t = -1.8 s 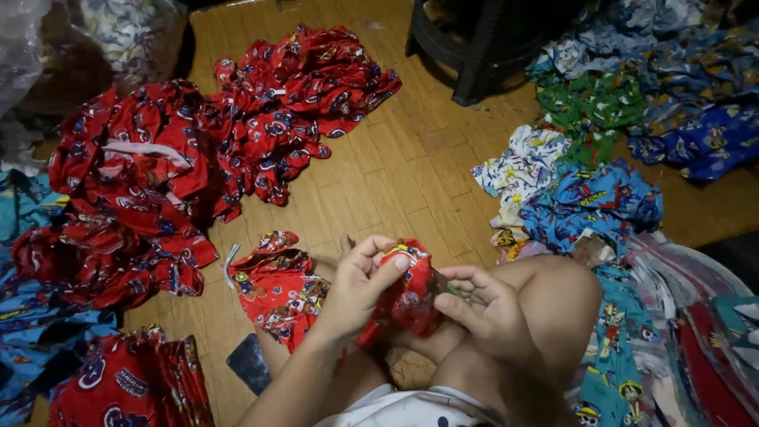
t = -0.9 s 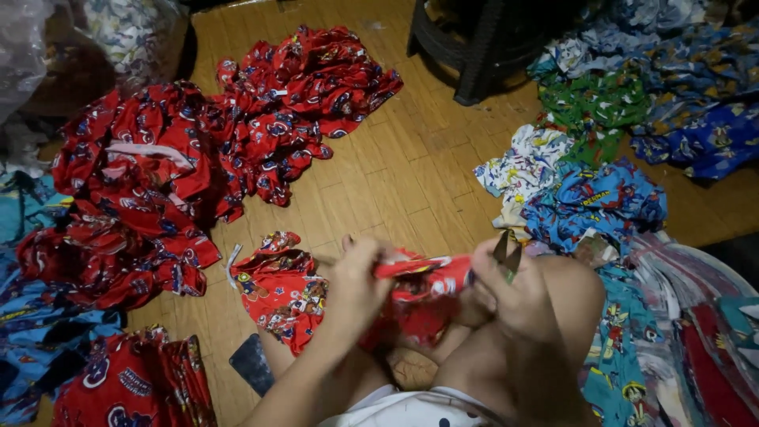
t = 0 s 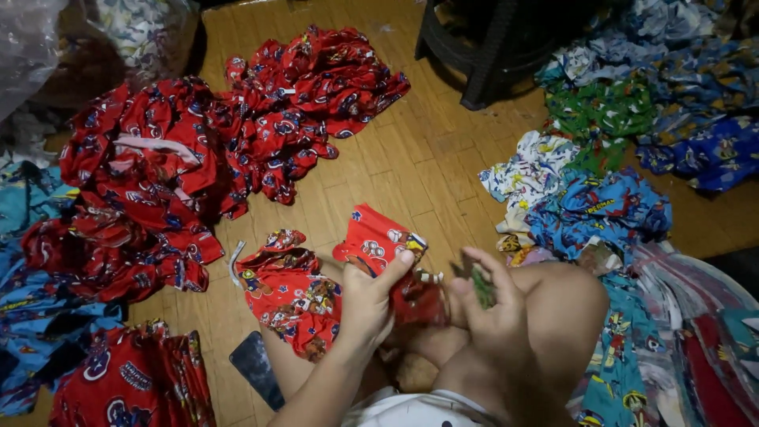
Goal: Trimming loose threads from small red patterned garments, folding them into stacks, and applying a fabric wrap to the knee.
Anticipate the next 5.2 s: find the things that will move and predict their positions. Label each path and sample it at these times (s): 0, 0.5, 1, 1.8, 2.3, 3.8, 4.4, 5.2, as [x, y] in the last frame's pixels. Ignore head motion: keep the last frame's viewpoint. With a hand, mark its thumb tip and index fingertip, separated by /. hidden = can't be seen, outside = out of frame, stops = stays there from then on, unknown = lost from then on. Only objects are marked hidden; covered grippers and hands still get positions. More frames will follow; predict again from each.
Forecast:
small red cartoon-print shirt: [385, 261] [381, 255] [380, 258] [410, 264] [408, 323] [381, 262] [387, 260] [449, 263]
green thread snips: [477, 280] [456, 276] [455, 277] [501, 281] [470, 284] [476, 258] [461, 282] hidden
left hand: [404, 259]/[399, 247] [416, 273]/[411, 240] [418, 277]/[409, 242] [414, 284]/[410, 259] [360, 244]/[427, 272] [407, 272]/[379, 243] [416, 279]/[406, 264] [405, 272]/[410, 254]
right hand: [455, 287]/[465, 252] [436, 288]/[447, 259] [437, 290]/[445, 263] [485, 276]/[497, 254] [445, 306]/[450, 236] [457, 269]/[466, 235] [442, 295]/[447, 265] [524, 263]/[535, 257]

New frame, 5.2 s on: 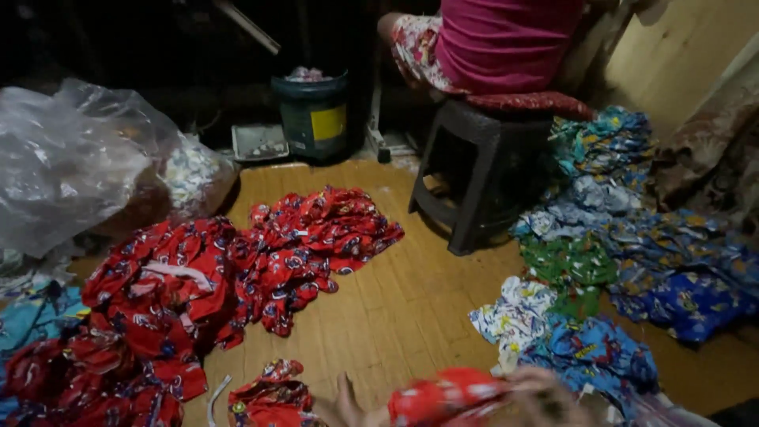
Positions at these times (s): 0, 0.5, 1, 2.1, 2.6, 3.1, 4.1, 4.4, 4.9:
small red cartoon-print shirt: [448, 397] outside outside [488, 222] [436, 348] [405, 324] [400, 353] [387, 360] [387, 360]
small red cartoon-print shorts: [273, 401] [273, 401] [273, 401] [273, 401] [273, 401] [273, 401] [273, 401] [273, 401] outside
green thread snips: hidden hidden outside hidden hidden hidden hidden hidden [429, 411]
left hand: [404, 403]/[410, 385] [519, 411]/[520, 382] outside [365, 248]/[363, 234] [365, 298]/[370, 293] [356, 352]/[353, 356] [340, 306]/[335, 293] [223, 349]/[225, 345] [264, 396]/[262, 375]
right hand: [524, 399]/[533, 393] outside outside [594, 305]/[596, 290] [507, 310]/[508, 314] [467, 374]/[467, 365] [458, 326]/[452, 325] [445, 338]/[441, 331] [412, 411]/[414, 405]

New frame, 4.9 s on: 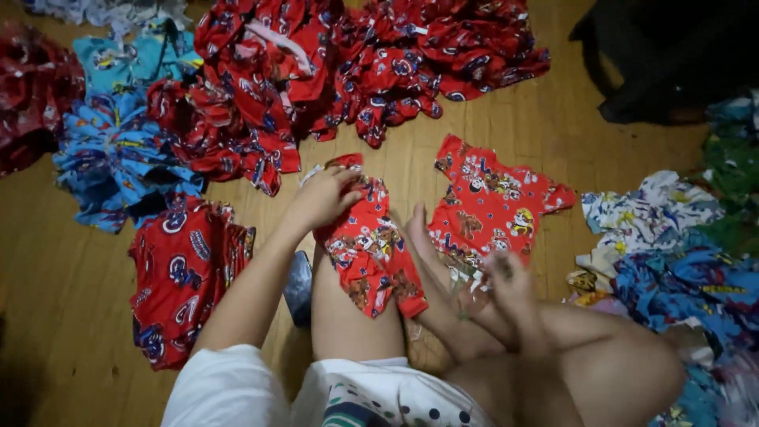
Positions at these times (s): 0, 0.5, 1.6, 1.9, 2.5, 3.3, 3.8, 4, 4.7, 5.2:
small red cartoon-print shorts: [370, 243] [354, 235] [345, 241] [345, 239] [345, 236] [356, 233] [347, 232] [347, 231] [376, 253] [442, 268]
green thread snips: [503, 267] [428, 301] [431, 286] [450, 282] [471, 296] [497, 270] [463, 279] [459, 273] [498, 291] [519, 268]
left hand: [358, 194]/[359, 174] [360, 288]/[359, 277] [296, 282]/[276, 266] [296, 319]/[281, 291] [425, 298]/[430, 287] [397, 229]/[397, 199] [395, 227]/[392, 198] [398, 230]/[395, 202] [379, 157]/[374, 158] [460, 206]/[462, 199]
right hand: [487, 261]/[489, 256] [401, 306]/[405, 290] [407, 278]/[411, 265] [424, 285]/[423, 273] [448, 295]/[447, 287] [460, 265]/[464, 251] [441, 286]/[454, 261] [442, 277]/[451, 257] [474, 296]/[483, 269] [481, 268]/[494, 247]

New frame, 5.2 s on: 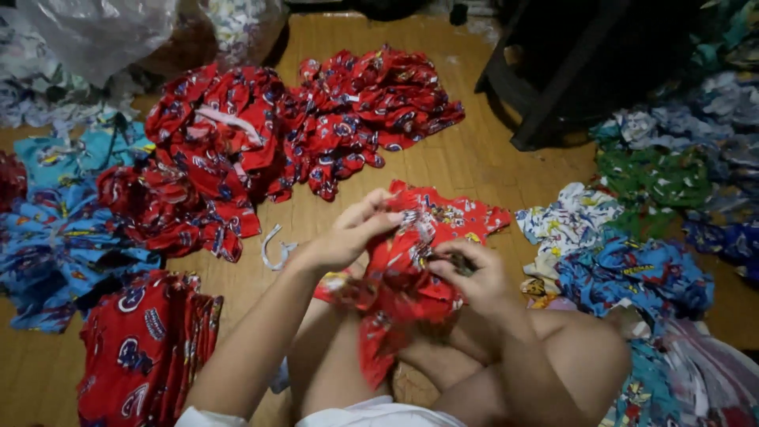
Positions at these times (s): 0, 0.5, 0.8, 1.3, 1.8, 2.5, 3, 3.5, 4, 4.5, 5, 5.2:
small red cartoon-print shorts: [397, 279] [492, 313] [554, 339] [570, 202] [635, 222] [582, 225] [579, 234] [592, 247] [600, 310] [679, 301] [616, 277] [666, 295]
green thread snips: [457, 261] hidden hidden hidden hidden hidden [674, 291] [715, 290] outside outside outside outside
left hand: [396, 218]/[397, 214] [433, 353]/[430, 345] [485, 319]/[514, 289] [516, 217]/[520, 166] [517, 173]/[534, 164] [636, 203]/[607, 169] [634, 252]/[629, 184] [637, 283]/[656, 229] [672, 267]/[640, 251] [751, 287]/[757, 268] [662, 232]/[595, 213] [657, 224]/[601, 205]
right hand: [427, 268]/[433, 250] [606, 303]/[606, 296] [688, 340]/[676, 322] [664, 244]/[634, 227] outside [609, 311]/[602, 277] [655, 291]/[667, 260] [704, 282]/[706, 255] outside outside outside outside

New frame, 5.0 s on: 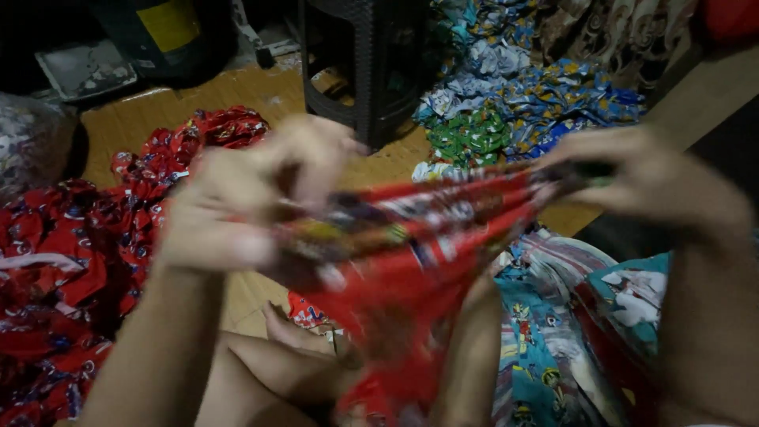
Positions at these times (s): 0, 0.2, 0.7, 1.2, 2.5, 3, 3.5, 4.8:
small red cartoon-print shirt: [308, 311] [308, 311] [308, 311] [308, 311] [308, 311] [295, 248] [260, 205] outside
small red cartoon-print shorts: [403, 261] [445, 256] [550, 218] [465, 386] [337, 261] [330, 256] hidden hidden
green thread snips: [587, 174] [586, 224] [583, 329] [580, 415] hidden hidden [371, 261] hidden
left hand: [285, 266]/[272, 254] [337, 235]/[304, 232] [468, 227]/[488, 200] [429, 388]/[433, 385] [311, 265]/[302, 270] [302, 298]/[290, 296] [279, 246]/[263, 252] outside
right hand: [559, 206]/[535, 185] [638, 216]/[620, 199] [692, 277]/[674, 238] outside/[551, 408] [353, 247]/[365, 236] [388, 306]/[390, 301] [361, 238]/[368, 237] outside

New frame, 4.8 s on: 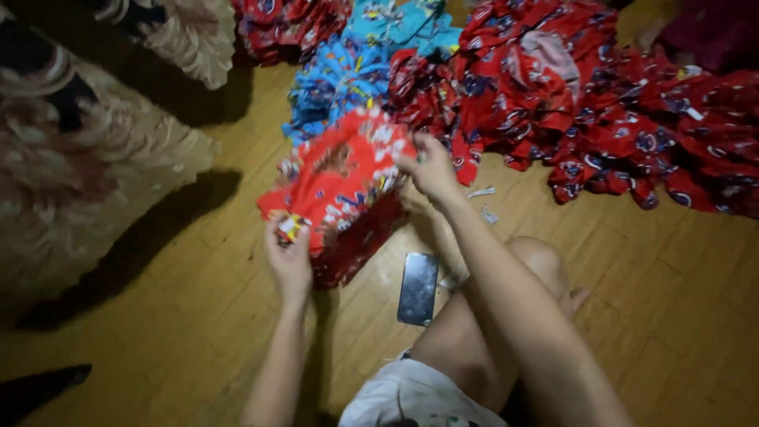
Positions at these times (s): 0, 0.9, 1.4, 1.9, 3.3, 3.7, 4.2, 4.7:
small red cartoon-print shirt: [338, 178] [346, 188] [347, 193] [349, 199] [374, 217] [370, 224] stops
green thread snips: hidden [719, 406] [725, 409] [728, 422] outside [721, 423] [748, 378] outside
clear tape wrap with white scraps: [589, 421] [589, 421] [589, 421] [589, 421] [589, 421] outside [644, 370] [694, 285]
left hand: [308, 229]/[282, 215] [319, 247]/[320, 246] [323, 251]/[318, 243] [336, 268]/[337, 255] [381, 211]/[355, 189] [577, 334]/[579, 332] [625, 423]/[617, 418] [659, 242]/[670, 233]
right hand: [399, 163]/[414, 144] [701, 390]/[690, 391] [705, 398]/[699, 405] [713, 406]/[702, 412] outside outside outside [756, 333]/outside

